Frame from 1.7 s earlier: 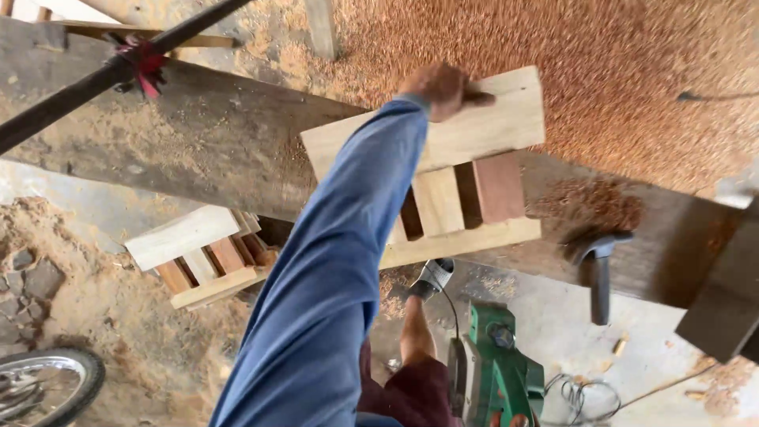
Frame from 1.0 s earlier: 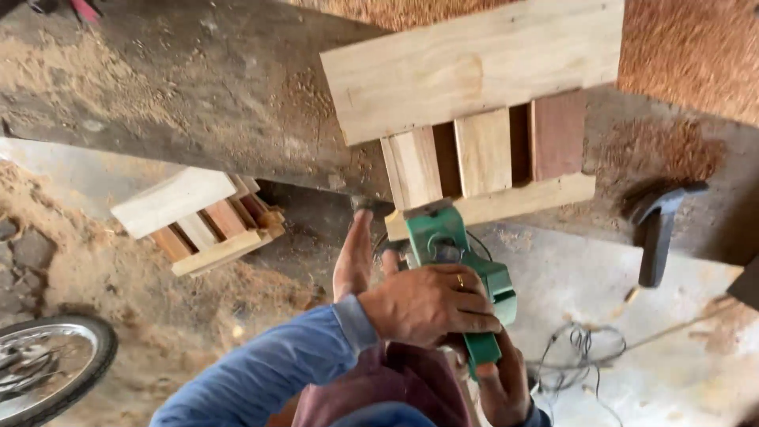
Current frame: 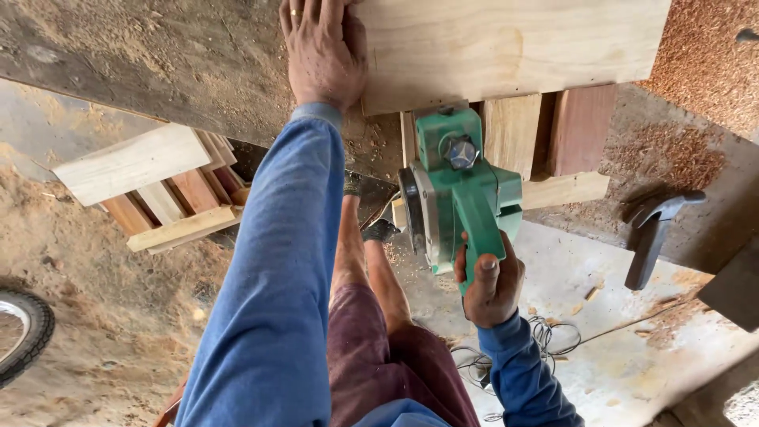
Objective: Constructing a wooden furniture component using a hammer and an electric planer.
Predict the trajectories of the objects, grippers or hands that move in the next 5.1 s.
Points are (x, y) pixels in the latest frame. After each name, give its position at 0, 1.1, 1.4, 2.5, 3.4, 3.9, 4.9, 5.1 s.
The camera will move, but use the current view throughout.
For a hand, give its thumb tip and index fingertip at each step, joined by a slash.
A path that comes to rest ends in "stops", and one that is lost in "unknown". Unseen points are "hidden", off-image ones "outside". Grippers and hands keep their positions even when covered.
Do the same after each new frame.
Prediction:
green electric planer: (460, 193) (444, 223) (433, 194) (421, 146) (437, 192) (493, 111) (511, 239) (515, 208)
slatted wooden panel: hidden (506, 106) (504, 108) hidden hidden hidden (465, 96) (470, 79)
right hand: (493, 258)/(464, 235) (471, 303)/(448, 270) (455, 260)/(437, 234) (454, 205)/(432, 190) (460, 257)/(440, 235) (555, 185)/(513, 154) (551, 297)/(511, 278) (554, 271)/(511, 252)

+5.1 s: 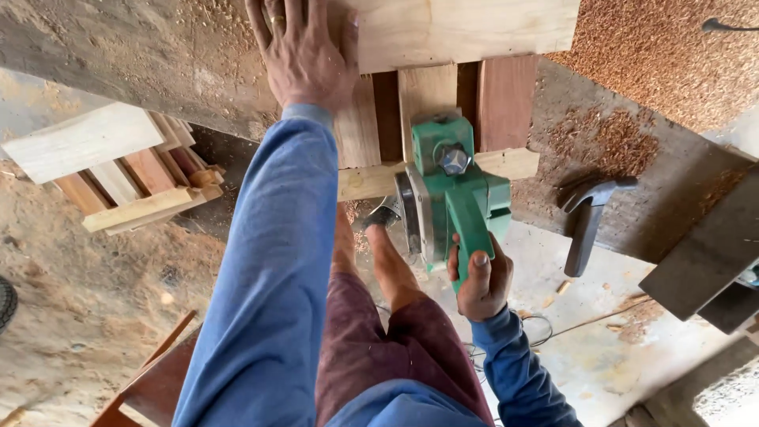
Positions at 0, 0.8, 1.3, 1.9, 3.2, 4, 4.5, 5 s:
green electric planer: (454, 195) (451, 42) (435, 172) (437, 157) (424, 54) (421, 101) (424, 176) (452, 56)
slatted wooden panel: (425, 71) (391, 50) (427, 72) (423, 65) (372, 45) (381, 66) (417, 68) (392, 50)
left hand: (353, 21)/outside (341, 30)/outside (332, 31)/outside (331, 41)/outside (330, 41)/outside (338, 49)/outside (326, 45)/outside (325, 40)/outside
right hand: (484, 256)/(455, 240) (494, 84)/(455, 99) (460, 225)/(435, 219) (467, 211)/(441, 204) (462, 101)/(432, 115) (452, 147)/(430, 152) (450, 230)/(429, 217) (497, 114)/(462, 108)

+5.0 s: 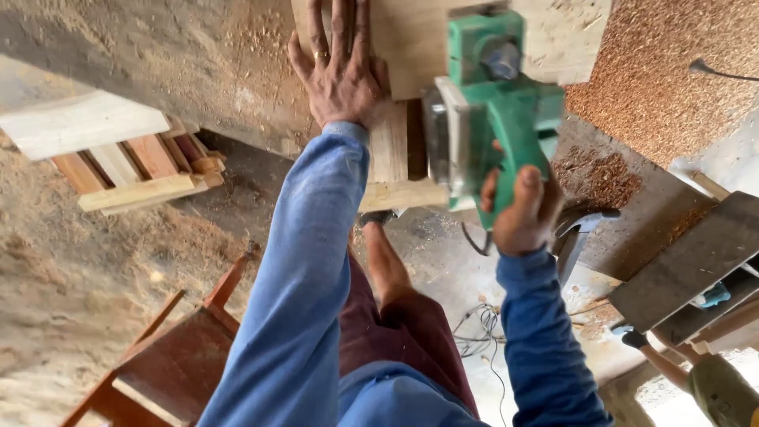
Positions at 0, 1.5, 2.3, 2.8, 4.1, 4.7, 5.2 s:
green electric planer: (496, 109) (469, 199) (470, 150) (467, 123) (450, 119) (440, 91) (443, 204)
slatted wooden panel: (429, 83) (441, 97) (426, 91) (419, 91) (402, 86) (384, 76) (436, 100)
left hand: (367, 66)/outside (355, 66)/outside (365, 61)/(343, 11) (364, 64)/(346, 5) (339, 54)/(308, 11) (341, 70)/(304, 20) (337, 66)/(303, 19)
right hand: (534, 169)/(496, 151) (497, 251)/(469, 239) (503, 209)/(474, 201) (505, 173)/(472, 170) (482, 175)/(453, 172) (475, 141)/(448, 146) (469, 262)/(447, 247)

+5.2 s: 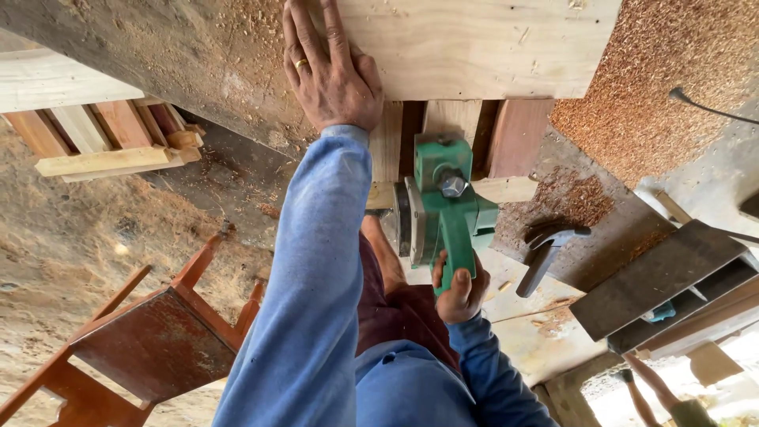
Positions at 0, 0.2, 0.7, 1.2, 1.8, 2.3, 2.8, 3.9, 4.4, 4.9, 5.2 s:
green electric planer: (446, 206) (448, 176) (467, 131) (474, 129) (469, 197) (484, 87) (448, 174) (458, 79) (459, 193) (487, 99) (471, 202)
slatted wooden panel: (452, 100) (449, 89) (415, 86) (427, 85) (450, 93) (404, 89) (444, 85) (385, 79) (454, 93) (403, 89) (454, 89)
right hand: (467, 269)/(443, 249) (471, 239)/(446, 222) (495, 193)/(459, 182) (505, 188)/(472, 179) (495, 250)/(474, 233) (532, 128)/(487, 127) (471, 233)/(445, 218) (494, 135)/(455, 133) (482, 252)/(454, 237) (524, 147)/(484, 147) (495, 259)/(469, 242)

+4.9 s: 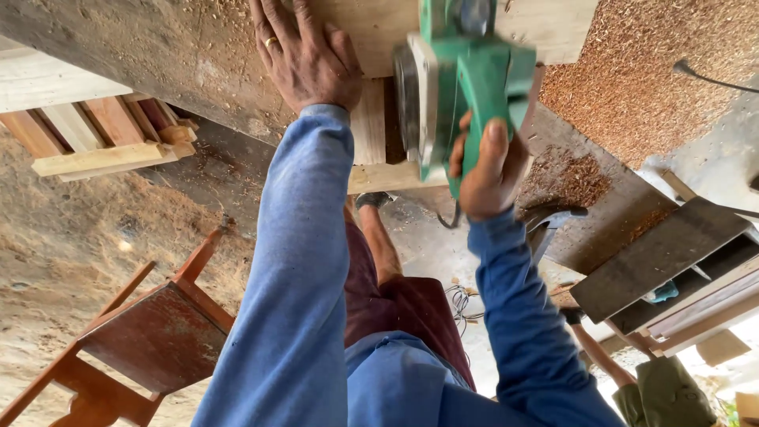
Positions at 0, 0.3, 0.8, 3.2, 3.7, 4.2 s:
green electric planer: (466, 77) (458, 184) (473, 61) (446, 201) (449, 104) (420, 193)
slatted wooden panel: (385, 74) (436, 71) (391, 74) hidden (378, 68) hidden
right hand: (503, 124)/(466, 127) (483, 239)/(459, 224) (515, 100)/(473, 104) (474, 257)/(449, 242) (484, 150)/(450, 145) (444, 248)/(421, 234)

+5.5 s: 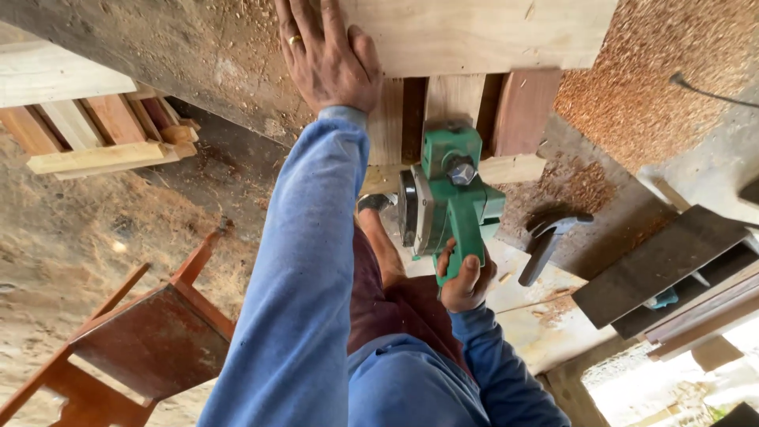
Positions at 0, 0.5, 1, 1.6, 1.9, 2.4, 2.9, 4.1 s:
green electric planer: (452, 197) (492, 233) (465, 186) (472, 92) (462, 177) (467, 164) (499, 51) (537, 196)
slatted wooden panel: (454, 76) (458, 78) (462, 74) (404, 53) (459, 76) (460, 69) (409, 64) (436, 56)
left hand: (347, 30)/outside (350, 27)/outside (349, 26)/outside (350, 27)/outside (346, 29)/outside (351, 24)/outside (369, 20)/outside (439, 81)/(416, 18)
right hand: (475, 257)/(449, 244) (524, 305)/(490, 275) (493, 248)/(460, 232) (504, 141)/(465, 139) (489, 234)/(459, 215) (490, 220)/(458, 208) (541, 102)/(494, 95) (569, 242)/(525, 228)

